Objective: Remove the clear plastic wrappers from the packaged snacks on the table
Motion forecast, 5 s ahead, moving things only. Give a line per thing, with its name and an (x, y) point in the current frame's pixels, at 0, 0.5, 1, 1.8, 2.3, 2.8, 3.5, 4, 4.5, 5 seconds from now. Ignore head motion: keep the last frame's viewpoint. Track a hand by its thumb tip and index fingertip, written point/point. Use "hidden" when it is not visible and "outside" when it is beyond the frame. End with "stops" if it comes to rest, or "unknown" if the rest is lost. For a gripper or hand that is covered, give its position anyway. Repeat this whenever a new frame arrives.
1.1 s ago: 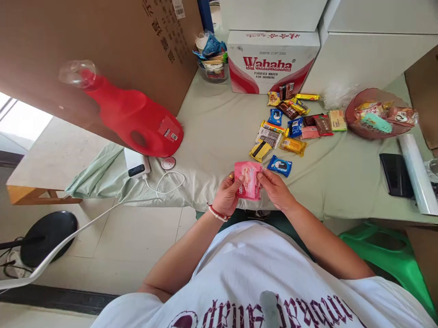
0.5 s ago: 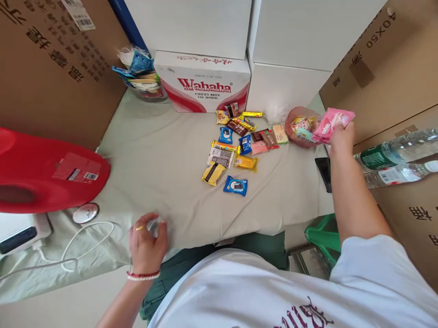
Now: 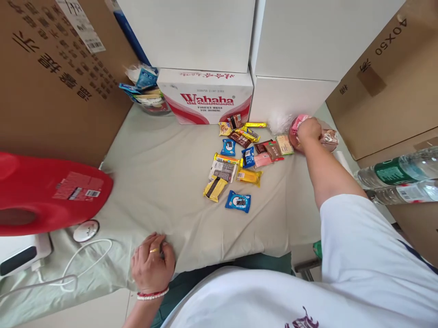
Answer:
clear plastic film sheet: (279, 122) (279, 122) (280, 124) (234, 204) (211, 224) (197, 224) (219, 222) (220, 224) (222, 223) (201, 230)
clear plastic film sheet: hidden hidden hidden (235, 168) (219, 169) hidden hidden hidden hidden hidden
left hand: (165, 240)/(166, 232) (166, 243)/(167, 236) (167, 241)/(167, 236) (238, 210)/(231, 202) (206, 232)/(196, 212) (193, 233)/(186, 216) (199, 236)/(201, 223) unknown
right hand: (310, 122)/(312, 122) (296, 117)/(297, 111) (293, 116)/(297, 120) (265, 194)/(259, 189) (226, 172)/(224, 168) (262, 135)/(265, 120) (239, 200)/(242, 199) (257, 200)/(257, 199) (242, 200)/(243, 184) (213, 216)/(221, 204)

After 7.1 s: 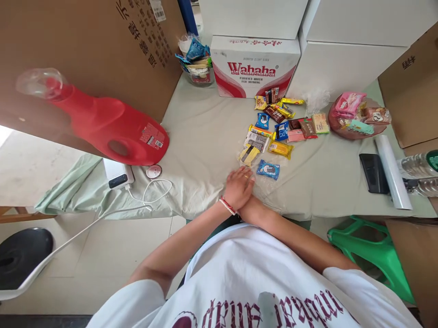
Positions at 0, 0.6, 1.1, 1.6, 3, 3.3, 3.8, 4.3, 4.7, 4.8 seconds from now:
dark brown chocolate snack packet: (274, 113) (274, 113) (274, 113) (274, 113) (273, 111) (271, 111) (263, 151) (246, 184) stops
red-edged brown snack packet: (308, 128) (308, 128) (306, 125) (315, 122) (302, 149) stops
left hand: (254, 179)/(256, 174) (237, 180)/(238, 168) (235, 180)/(236, 168) (235, 181)/(236, 168) (235, 181)/(236, 168) (235, 181)/(237, 168) (234, 186)/(232, 173) (234, 191)/(232, 177) stops
right hand: (234, 206)/(226, 197) (265, 163)/(261, 163) (306, 128)/(312, 128) (309, 132)/(309, 126) (272, 113)/(274, 108) (273, 123)/(276, 114) (271, 162)/(264, 149) (256, 191)/(253, 179) stops

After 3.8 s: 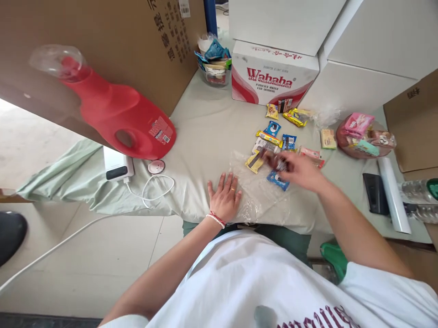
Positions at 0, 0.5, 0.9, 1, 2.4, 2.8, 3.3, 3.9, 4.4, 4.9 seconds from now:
clear plastic film sheet: (257, 197) (257, 197) (257, 197) (257, 197) (256, 188) (254, 188) (246, 189) (265, 195) (252, 187) (255, 184)
dark brown chocolate snack packet: (274, 160) (252, 191) (252, 192) (252, 193) (257, 192) (257, 192) (249, 190) (262, 194) (254, 189) (256, 187)
left hand: (239, 192)/(238, 177) (238, 196)/(237, 182) (238, 197)/(237, 181) (237, 196)/(237, 182) (228, 182)/(228, 188) (228, 182)/(225, 180) (232, 182)/(232, 184) (256, 207)/(264, 199) (246, 199)/(256, 193) (257, 192)/(261, 192)
right hand: (280, 173)/(274, 158) (261, 199)/(259, 187) (257, 198)/(255, 189) (258, 200)/(255, 189) (276, 179)/(277, 182) (254, 167)/(252, 168) (251, 201)/(242, 194) (280, 203)/(280, 200) (256, 187)/(252, 188) (261, 188)/(254, 186)

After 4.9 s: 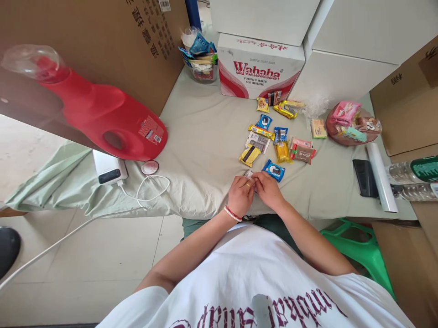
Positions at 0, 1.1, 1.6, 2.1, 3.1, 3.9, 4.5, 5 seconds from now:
clear plastic film sheet: (250, 178) (256, 171) (271, 177) (358, 117) (362, 118) stops
clear plastic film sheet: (302, 107) (302, 107) (302, 107) (302, 107) (301, 109) (288, 109) (252, 170) (251, 181)
dark brown chocolate snack packet: (251, 180) (255, 171) (270, 177) (357, 117) (362, 118) stops
left hand: (252, 185)/(256, 184) (231, 195)/(234, 197) (271, 179)/(267, 172) (215, 191)/(216, 187) (215, 194)/(220, 189) (217, 196)/(219, 198) (256, 177)/(239, 162) (240, 173)/(234, 177)
right hand: (256, 181)/(249, 179) (260, 177)/(254, 169) (275, 180)/(271, 170) (366, 115)/(364, 113) (303, 115)/(301, 115) (289, 128)/(281, 121) (259, 197)/(247, 192) (270, 191)/(263, 182)

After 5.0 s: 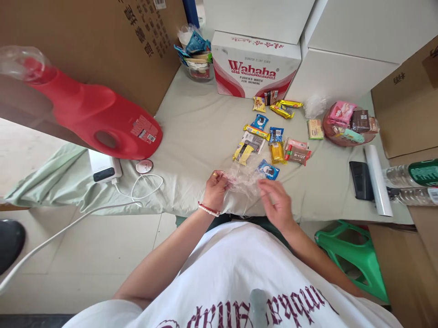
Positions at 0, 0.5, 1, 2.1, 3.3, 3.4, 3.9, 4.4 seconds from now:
pale yellow-green snack packet: (315, 128) (315, 128) (315, 128) (315, 128) (328, 137) (305, 148) (314, 168) (368, 117)
left hand: (231, 174)/(226, 177) (215, 168)/(215, 173) (212, 190)/(224, 182) (217, 189)/(217, 173) (215, 187)/(214, 171) stops
right hand: (260, 192)/(254, 184) (260, 176)/(259, 180) (263, 179)/(262, 182) (268, 203)/(261, 197) (325, 148)/(324, 145) (315, 153)/(310, 149) (321, 171)/(314, 171) (370, 125)/(371, 121)

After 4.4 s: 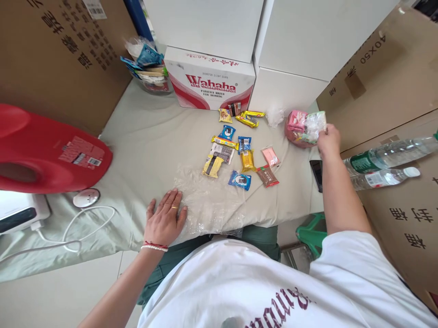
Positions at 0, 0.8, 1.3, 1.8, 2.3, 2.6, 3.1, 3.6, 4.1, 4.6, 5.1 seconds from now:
pale pink wafer packet: (270, 157) (269, 155) (239, 176) (200, 204) (203, 202) stops
blue cookie packet: (240, 180) (240, 180) (240, 180) (240, 180) (243, 179) (244, 180) (258, 176) (205, 203) (200, 203) (204, 203) (243, 176)
left hand: (184, 207)/(182, 190) (183, 207)/(181, 188) (183, 206)/(182, 189) (183, 207)/(183, 191) (185, 212)/(183, 194) (181, 211)/(182, 193) (183, 208)/(183, 191) (183, 208)/(183, 191) (181, 209)/(181, 193) (165, 244)/(185, 219) (173, 230)/(186, 219)
right hand: (318, 129)/(319, 125) (274, 154)/(277, 152) unknown

